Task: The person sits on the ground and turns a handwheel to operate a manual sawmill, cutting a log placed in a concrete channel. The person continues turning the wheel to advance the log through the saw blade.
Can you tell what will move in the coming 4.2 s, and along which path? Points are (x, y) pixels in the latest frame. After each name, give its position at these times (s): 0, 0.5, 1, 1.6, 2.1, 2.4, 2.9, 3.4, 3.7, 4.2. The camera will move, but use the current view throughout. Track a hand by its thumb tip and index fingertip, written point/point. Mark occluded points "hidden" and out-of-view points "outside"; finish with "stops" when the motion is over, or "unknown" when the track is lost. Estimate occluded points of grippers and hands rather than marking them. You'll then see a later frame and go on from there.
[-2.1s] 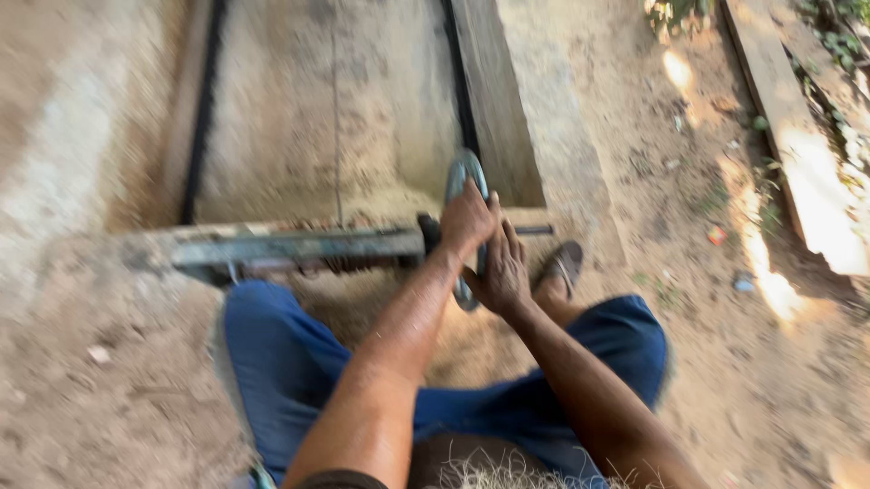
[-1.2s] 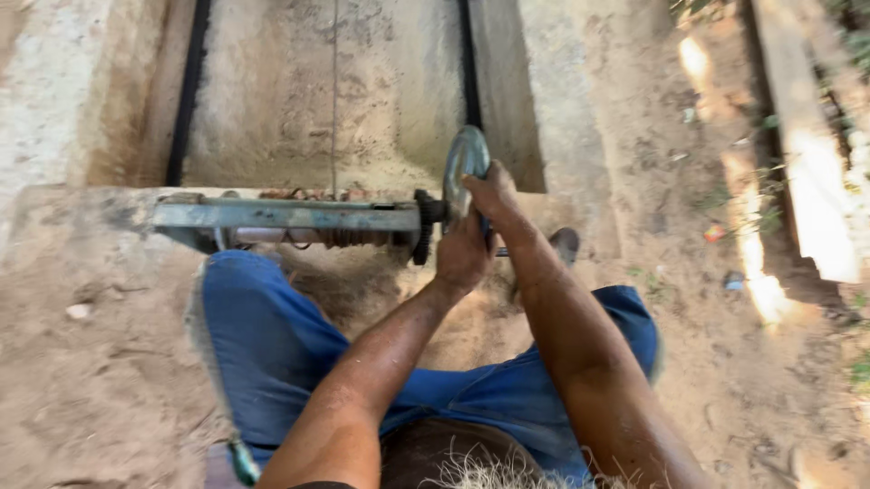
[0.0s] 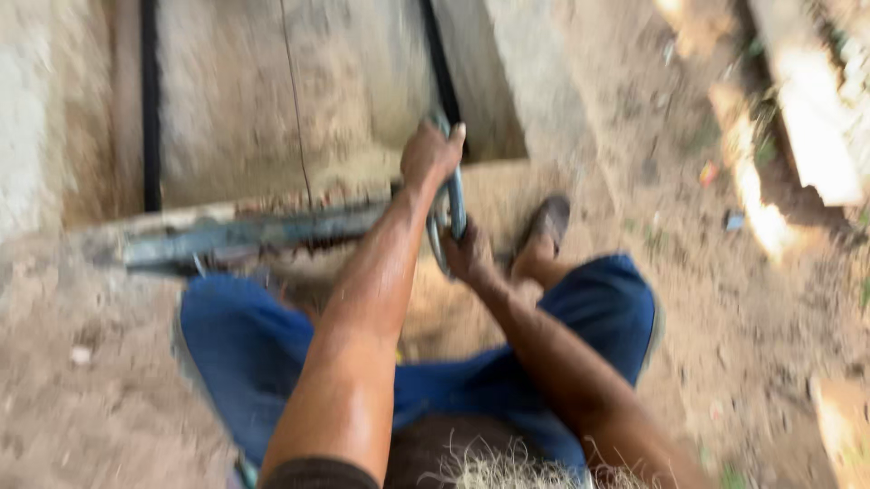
left hand: (463, 125)/(431, 131) (469, 172)/(439, 159) (473, 231)/(446, 199) (420, 156)/(413, 164) (455, 139)/(431, 144) (462, 155)/(442, 159) (468, 204)/(443, 189) (445, 234)/(441, 221) (425, 173)/(418, 159) (459, 139)/(433, 147)
right hand: (446, 228)/(451, 221) (474, 214)/(471, 200) (430, 161)/(446, 154) (438, 203)/(448, 194) (440, 226)/(448, 213) (450, 259)/(453, 250) (435, 164)/(445, 157) (438, 187)/(444, 179) (437, 203)/(435, 199) (441, 240)/(446, 224)

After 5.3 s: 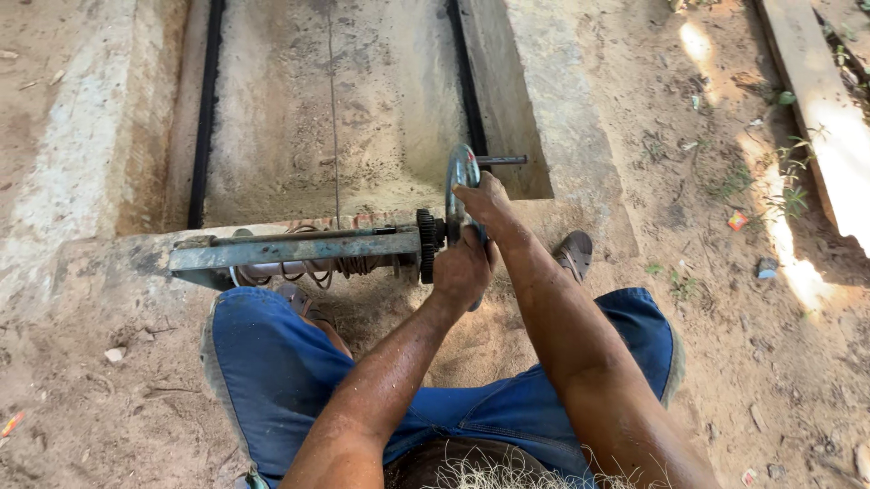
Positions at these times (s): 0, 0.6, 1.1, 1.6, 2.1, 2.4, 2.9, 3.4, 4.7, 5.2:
left hand: (494, 241)/(473, 235) (474, 279)/(471, 255) (483, 173)/(456, 175) (493, 201)/(470, 206) (496, 256)/(472, 236) (494, 284)/(475, 259) (473, 298)/(466, 297) (475, 160)/(460, 169) (496, 293)/(479, 277) (451, 234)/(453, 231)
right hand: (456, 186)/(473, 189) (467, 213)/(470, 207) (468, 263)/(472, 262) (490, 286)/(485, 270) (471, 189)/(481, 184) (459, 182)/(480, 177) (465, 220)/(473, 223) (462, 278)/(467, 288) (467, 201)/(470, 208) (465, 250)/(470, 249)

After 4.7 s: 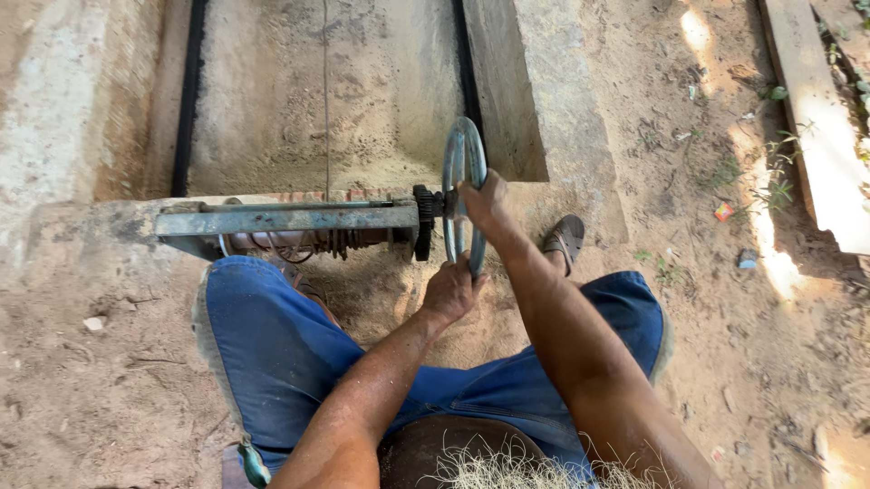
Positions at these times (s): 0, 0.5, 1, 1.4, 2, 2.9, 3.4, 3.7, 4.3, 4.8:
left hand: (489, 273)/(472, 257) (446, 213)/(448, 210) (493, 157)/(461, 149) (499, 201)/(476, 189) (496, 262)/(468, 230) (469, 160)/(451, 157) (495, 185)/(472, 181) (495, 232)/(476, 218) (447, 183)/(440, 187) (483, 185)/(459, 200)
right hand: (464, 180)/(466, 187) (460, 229)/(464, 229) (446, 263)/(456, 270) (497, 241)/(506, 243) (467, 166)/(473, 162) (463, 239)/(467, 242) (495, 261)/(496, 264) (491, 179)/(495, 181) (457, 275)/(470, 275) (464, 276)/(464, 271)

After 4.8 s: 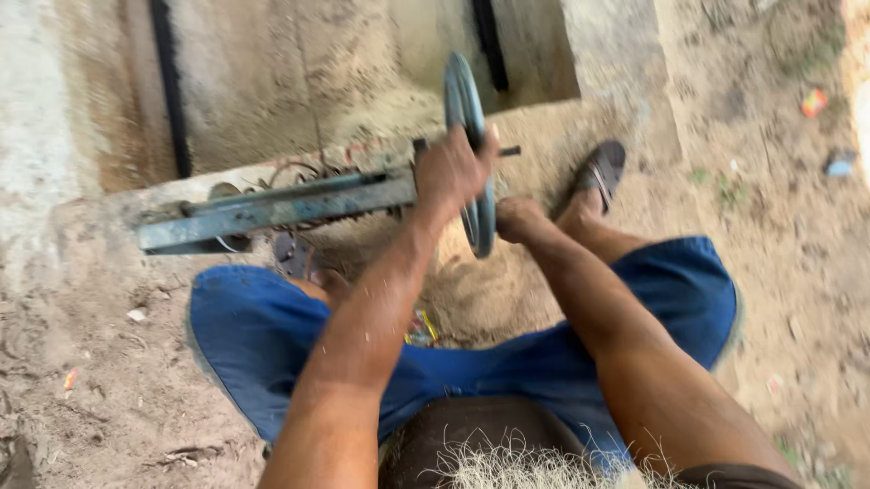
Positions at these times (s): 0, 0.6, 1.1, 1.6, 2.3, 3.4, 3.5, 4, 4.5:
blue metal handwheel with crank handle: (469, 156) (471, 166) (473, 165) (489, 178) (510, 179) (514, 170) (512, 169) (517, 170) (520, 170)
left hand: (493, 128)/(468, 147) (500, 258)/(486, 239) (443, 274)/(474, 231) (474, 236)/(475, 217) (482, 224)/(484, 199) (488, 226)/(491, 208) (482, 215)/(488, 194) (482, 202)/(478, 188) (495, 223)/(496, 195)
right hand: (487, 225)/(486, 219) (504, 129)/(503, 75) (502, 84)/(509, 82) (510, 252)/(504, 250) (494, 230)/(489, 228) (503, 214)/(499, 212) (494, 137)/(492, 135) (478, 170)/(475, 167) (521, 247)/(515, 246)

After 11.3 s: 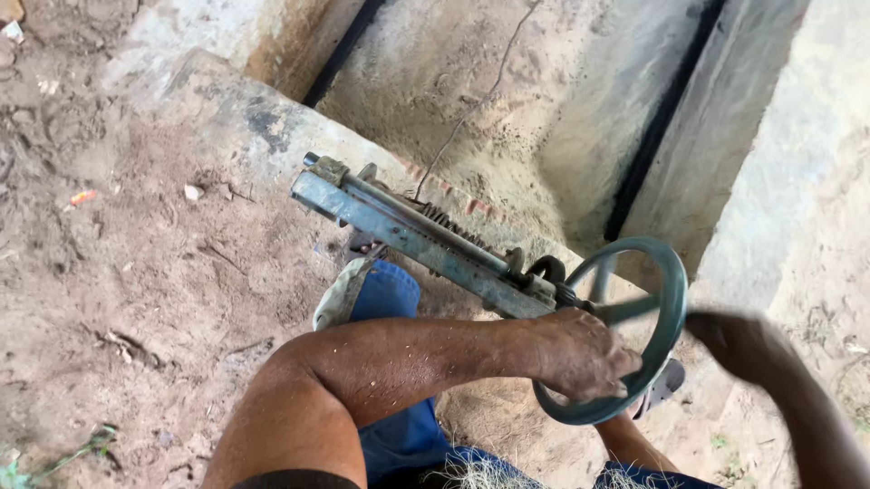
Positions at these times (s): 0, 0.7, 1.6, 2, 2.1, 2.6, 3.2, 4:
blue metal handwheel with crank handle: (612, 326) (613, 329) (599, 334) (577, 327) (575, 327) (548, 314) (549, 321) (543, 317)
left hand: (616, 395)/(611, 372) (624, 404)/(617, 385) (584, 417)/(580, 397) (568, 392)/(567, 370) (562, 403)/(556, 388) (541, 384)/(531, 368) (540, 400)/(532, 377) (534, 402)/(530, 377)
right hand: (689, 352)/(679, 342) (680, 349)/(671, 340) (565, 380)/(557, 370) (633, 319)/(627, 311) (606, 381)/(592, 374) (600, 266)/(603, 267) (575, 283)/(579, 275) (587, 279)/(603, 275)

